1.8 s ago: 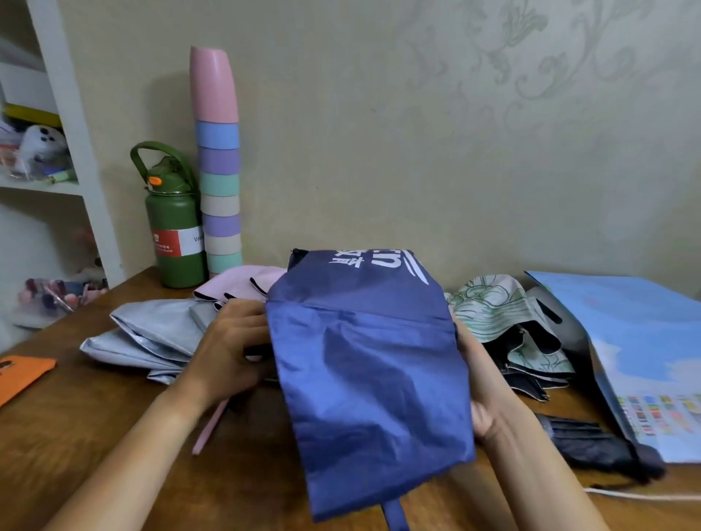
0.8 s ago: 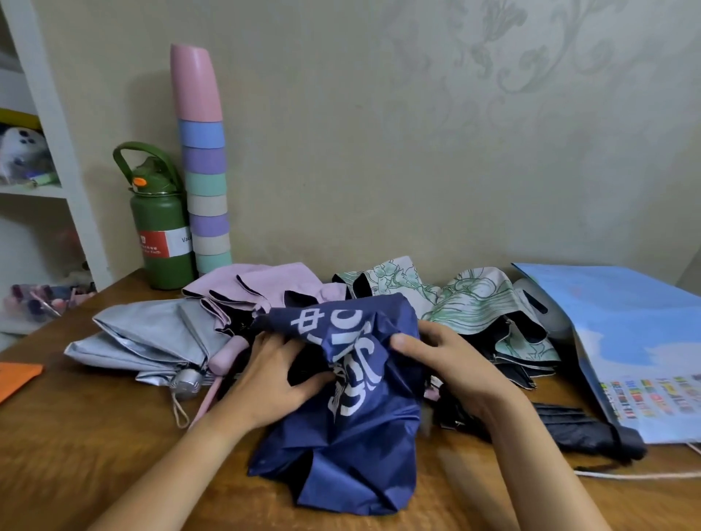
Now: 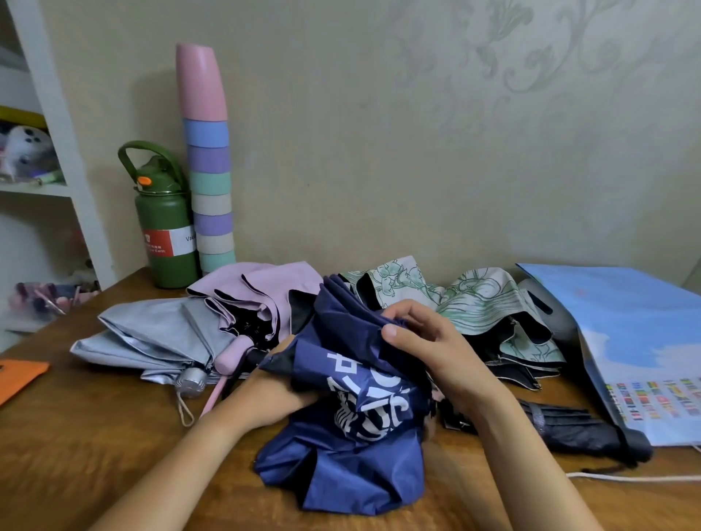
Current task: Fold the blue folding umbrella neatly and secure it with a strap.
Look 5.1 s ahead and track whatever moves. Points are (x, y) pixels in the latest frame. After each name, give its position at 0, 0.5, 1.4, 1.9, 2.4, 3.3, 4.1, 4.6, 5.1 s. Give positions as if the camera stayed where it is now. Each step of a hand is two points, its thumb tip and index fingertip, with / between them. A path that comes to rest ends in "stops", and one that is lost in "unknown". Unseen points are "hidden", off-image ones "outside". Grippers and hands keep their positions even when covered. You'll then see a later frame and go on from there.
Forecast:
navy blue folding umbrella: (353, 394) (336, 402) (343, 366) (354, 365) (350, 366) (341, 370) (335, 372) (341, 379) (346, 393)
left hand: (319, 389)/(324, 358) (312, 363)/(311, 364) (276, 338)/(272, 333) (284, 309)/(296, 325) (325, 350)/(346, 374) (337, 367)/(357, 362) (291, 335)/(301, 356) (273, 354)/(283, 330) (268, 326)/(272, 333)
right hand: (380, 333)/(381, 324) (336, 443)/(345, 371) (364, 362)/(382, 342) (380, 347)/(411, 380) (374, 361)/(386, 349) (340, 377)/(349, 321) (346, 373)/(358, 318) (365, 396)/(364, 353) (359, 401)/(364, 360)

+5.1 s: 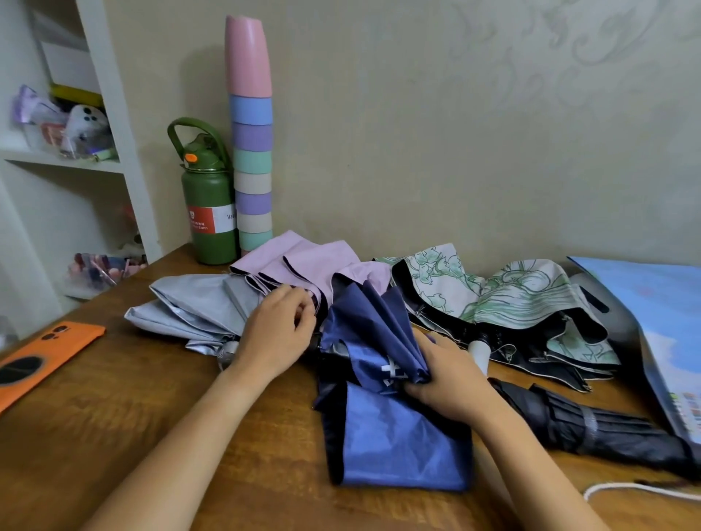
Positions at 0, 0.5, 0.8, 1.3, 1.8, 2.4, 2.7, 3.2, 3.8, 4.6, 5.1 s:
navy blue folding umbrella: (381, 378) (392, 382) (387, 382) (386, 380) (393, 370) (390, 371) (391, 381) (397, 380) (399, 387) (402, 390) (399, 379)
left hand: (306, 306)/(310, 313) (331, 336)/(351, 335) (329, 336)/(338, 329) (337, 370)/(342, 334) (330, 364)/(342, 333) (328, 360)/(341, 330) (316, 366)/(330, 331) (392, 517)/(399, 447) (363, 442)/(370, 451) (379, 468)/(389, 426) (407, 403)/(415, 354)
right hand: (395, 387)/(401, 347) (416, 327)/(422, 304) (386, 375)/(383, 359) (389, 369)/(386, 351) (363, 413)/(362, 400) (371, 443)/(377, 422) (387, 479)/(393, 432) (401, 455)/(390, 448) (440, 490)/(433, 442) (482, 412)/(460, 386) (501, 417)/(486, 406)

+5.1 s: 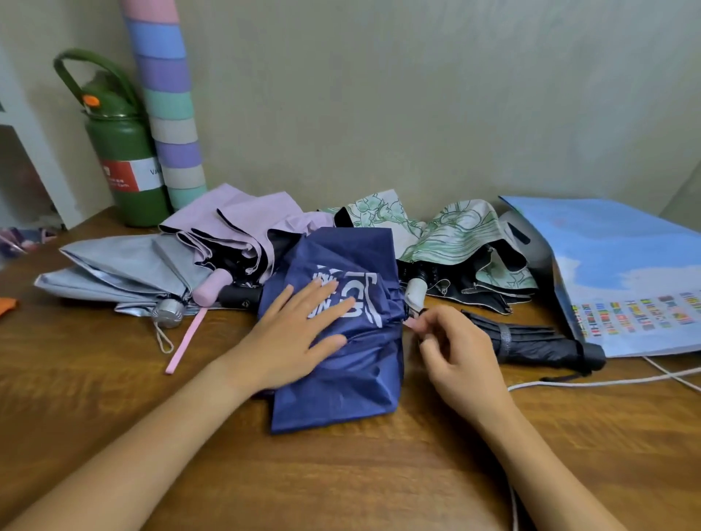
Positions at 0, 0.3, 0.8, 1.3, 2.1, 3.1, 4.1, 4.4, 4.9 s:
left hand: (345, 337)/(353, 293) (339, 340)/(353, 291) (327, 320)/(350, 273) (348, 336)/(371, 318) (346, 338)/(363, 307) (354, 402)/(357, 313) (348, 389)/(347, 325) (325, 379)/(344, 368) (325, 361)/(343, 341)
right hand: (430, 339)/(417, 331) (398, 342)/(393, 354) (386, 346)/(406, 363) (393, 373)/(402, 378) (392, 390)/(419, 400) (383, 364)/(378, 342) (381, 288)/(397, 291) (374, 302)/(387, 291) (375, 317)/(391, 319)

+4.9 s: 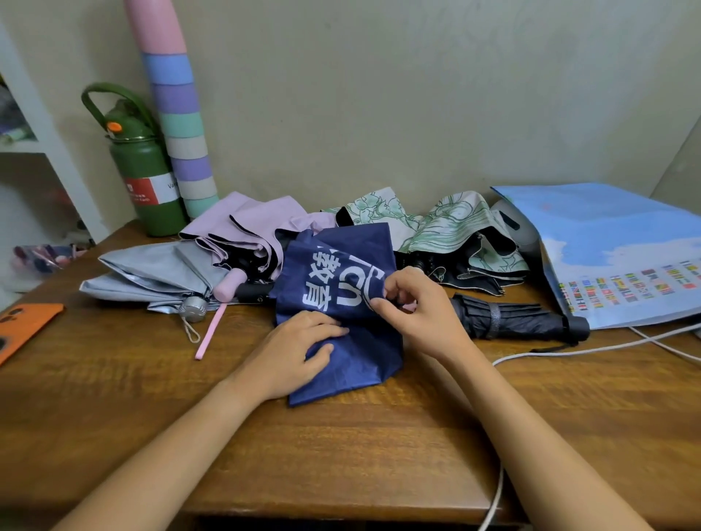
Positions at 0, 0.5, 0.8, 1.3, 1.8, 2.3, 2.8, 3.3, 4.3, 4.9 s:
left hand: (332, 343)/(348, 326) (312, 346)/(324, 327) (272, 311)/(278, 334) (295, 331)/(279, 341) (289, 338)/(279, 346) (306, 304)/(316, 310) (312, 323)/(321, 312) (282, 313)/(262, 296) (343, 374)/(342, 319) (343, 369)/(341, 318)
right hand: (374, 301)/(388, 301) (376, 320)/(397, 332) (378, 378)/(394, 381) (382, 374)/(396, 376) (379, 378)/(398, 376) (380, 326)/(387, 348) (372, 360)/(387, 365) (378, 339)/(401, 363) (355, 341)/(361, 319) (343, 291)/(348, 270)

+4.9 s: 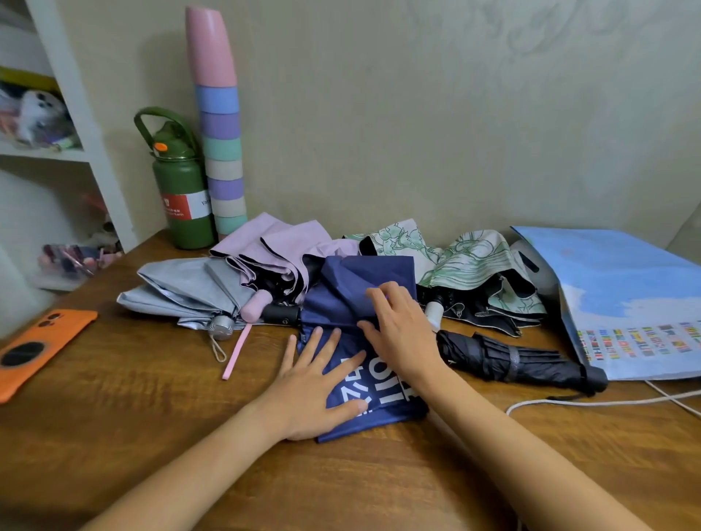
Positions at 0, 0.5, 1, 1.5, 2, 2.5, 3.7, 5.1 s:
left hand: (364, 401)/(363, 348) (351, 409)/(353, 352) (274, 319)/(285, 323) (365, 382)/(360, 335) (368, 413)/(359, 337) (359, 385)/(358, 339) (326, 346)/(312, 330) (388, 403)/(377, 336)
right hand: (366, 322)/(372, 302) (397, 401)/(388, 399) (398, 409)/(392, 407) (380, 384)/(384, 351) (404, 298)/(421, 276) (389, 329)/(409, 330) (411, 393)/(404, 385) (389, 292)/(408, 278)

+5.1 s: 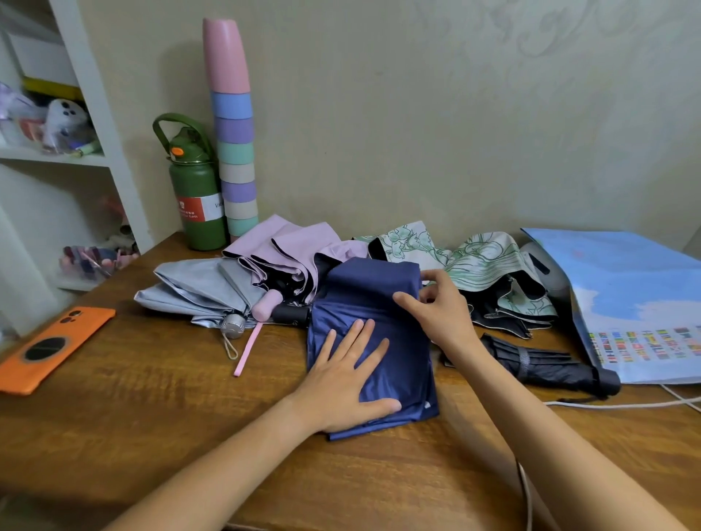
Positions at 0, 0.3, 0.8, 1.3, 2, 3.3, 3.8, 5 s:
navy blue folding umbrella: (370, 339) (370, 342) (370, 342) (369, 343) (370, 342) (373, 350) (370, 357) (377, 354)
left hand: (397, 403)/(386, 336) (374, 360)/(376, 335) (323, 297)/(322, 322) (333, 349)/(315, 325) (387, 376)/(388, 323) (379, 360)/(377, 336) (348, 306)/(342, 301) (351, 336)/(343, 339)
right hand: (397, 292)/(417, 279) (404, 336)/(413, 305) (412, 392)/(404, 379) (397, 380)/(398, 384) (399, 375)/(398, 384) (410, 355)/(413, 339) (398, 364)/(405, 367) (412, 296)/(422, 299)

